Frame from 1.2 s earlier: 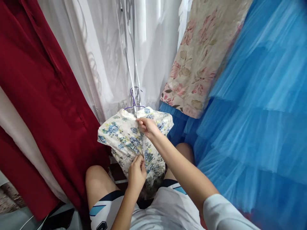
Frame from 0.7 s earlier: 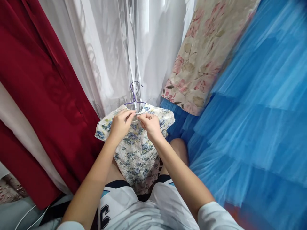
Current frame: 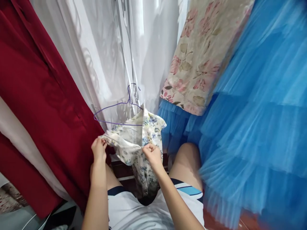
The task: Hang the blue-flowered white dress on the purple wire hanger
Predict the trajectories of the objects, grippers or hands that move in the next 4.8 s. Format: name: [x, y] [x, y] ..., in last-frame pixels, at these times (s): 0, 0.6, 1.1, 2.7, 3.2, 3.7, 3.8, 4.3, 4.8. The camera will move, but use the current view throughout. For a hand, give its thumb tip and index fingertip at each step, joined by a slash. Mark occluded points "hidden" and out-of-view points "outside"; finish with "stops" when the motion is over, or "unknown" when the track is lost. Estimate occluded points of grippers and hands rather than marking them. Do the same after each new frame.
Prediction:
white dress with blue flowers: [141, 146] [150, 174] [153, 145] [136, 145] [89, 190] [148, 150] [145, 144] [143, 151] [141, 151]
purple wire hanger: [129, 112] [129, 112] [129, 112] [113, 104] [94, 142] [157, 107] [152, 102] [144, 111] [144, 111]
left hand: [100, 135]/[101, 140] [151, 157]/[150, 147] [140, 152]/[137, 158] [111, 108]/[109, 109] [108, 110]/[119, 120] [114, 135]/[128, 131] [105, 142]/[119, 134] [126, 165]/[125, 161] [132, 173]/[129, 167]
right hand: [144, 151]/[145, 153] [150, 157]/[150, 162] [162, 108]/[161, 109] [149, 99]/[150, 107] [143, 137]/[139, 140] [195, 130]/[188, 126] [186, 120]/[181, 118] [186, 125]/[184, 124] [144, 155]/[147, 162]

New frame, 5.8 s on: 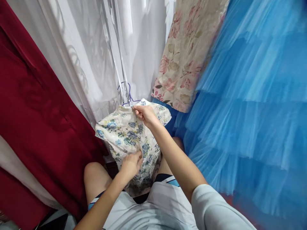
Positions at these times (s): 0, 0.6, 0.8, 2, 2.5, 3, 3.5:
white dress with blue flowers: [134, 142] [135, 141] [133, 141] [152, 173] [128, 160] [128, 149] [137, 144]
left hand: [142, 159]/[143, 158] [113, 106]/[116, 108] [88, 122]/[90, 123] [143, 171]/[147, 173] [102, 146]/[101, 144] [114, 122]/[108, 125] [114, 123]/[108, 126]
right hand: [135, 106]/[135, 109] [135, 122]/[139, 126] [134, 133]/[137, 137] [147, 155]/[148, 158] [143, 133]/[140, 124] [149, 128]/[144, 117] [160, 116]/[158, 110]

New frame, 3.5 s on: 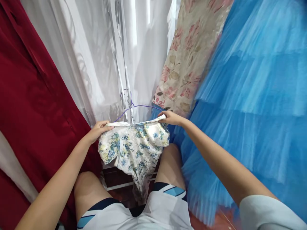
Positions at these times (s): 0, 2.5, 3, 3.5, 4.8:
white dress with blue flowers: [136, 150] hidden hidden [127, 153] [127, 149]
purple wire hanger: [134, 113] hidden hidden [122, 118] [122, 118]
right hand: [160, 123]/[158, 117] [165, 190]/[150, 163] [155, 170]/[147, 174] [135, 159]/[138, 165] [136, 161]/[139, 168]

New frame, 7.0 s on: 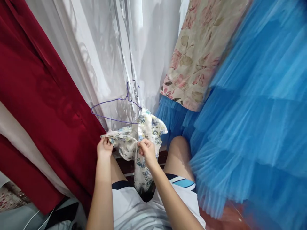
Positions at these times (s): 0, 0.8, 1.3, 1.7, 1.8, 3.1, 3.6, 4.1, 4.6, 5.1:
white dress with blue flowers: [141, 146] [169, 165] [146, 140] [138, 139] [135, 138] [90, 191] [143, 143] [142, 146] [138, 145] [141, 144]
purple wire hanger: [126, 109] [126, 109] [126, 109] [126, 109] [126, 109] [89, 151] [148, 100] [137, 108] stops
left hand: [104, 134]/[106, 137] [156, 160]/[156, 162] [129, 141]/[125, 147] [102, 126]/[103, 125] [99, 118]/[101, 118] [121, 116]/[124, 127] unknown
right hand: [138, 142]/[141, 147] [172, 135]/[169, 132] [148, 105]/[154, 106] [149, 107]/[152, 107] [148, 107]/[150, 108] [140, 137]/[137, 134] [184, 112]/[182, 115] [182, 115]/[182, 115] [142, 148]/[142, 155] [148, 154]/[151, 160]

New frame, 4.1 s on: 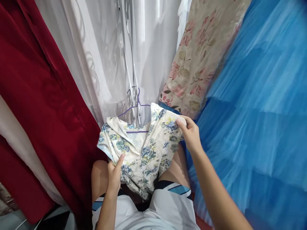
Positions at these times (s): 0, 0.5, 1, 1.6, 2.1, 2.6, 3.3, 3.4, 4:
white dress with blue flowers: [141, 152] [137, 150] [140, 149] [140, 143] [141, 149] [140, 137] [157, 148] [158, 152] [145, 173]
left hand: [123, 156]/[121, 152] [126, 161]/[123, 157] [131, 166]/[119, 163] [144, 166]/[148, 164] [137, 124]/[137, 116] [99, 113]/[102, 116] [141, 152]/[145, 153] [146, 154]/[150, 154] [126, 167]/[124, 169]
right hand: [181, 122]/[180, 122] [141, 153]/[141, 160] [147, 160]/[150, 166] [146, 118]/[147, 122] [145, 115]/[147, 120] [143, 136]/[145, 138] [159, 149]/[157, 150] [155, 152]/[147, 158] [156, 154]/[157, 156]

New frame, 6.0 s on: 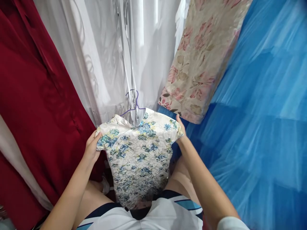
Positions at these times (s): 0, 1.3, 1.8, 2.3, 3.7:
white dress with blue flowers: [140, 153] hidden hidden [131, 158] [135, 157]
right hand: [166, 117]/[163, 119] [158, 192]/[146, 189] [157, 187]/[147, 188] [141, 163]/[144, 167] [135, 124]/[136, 128]

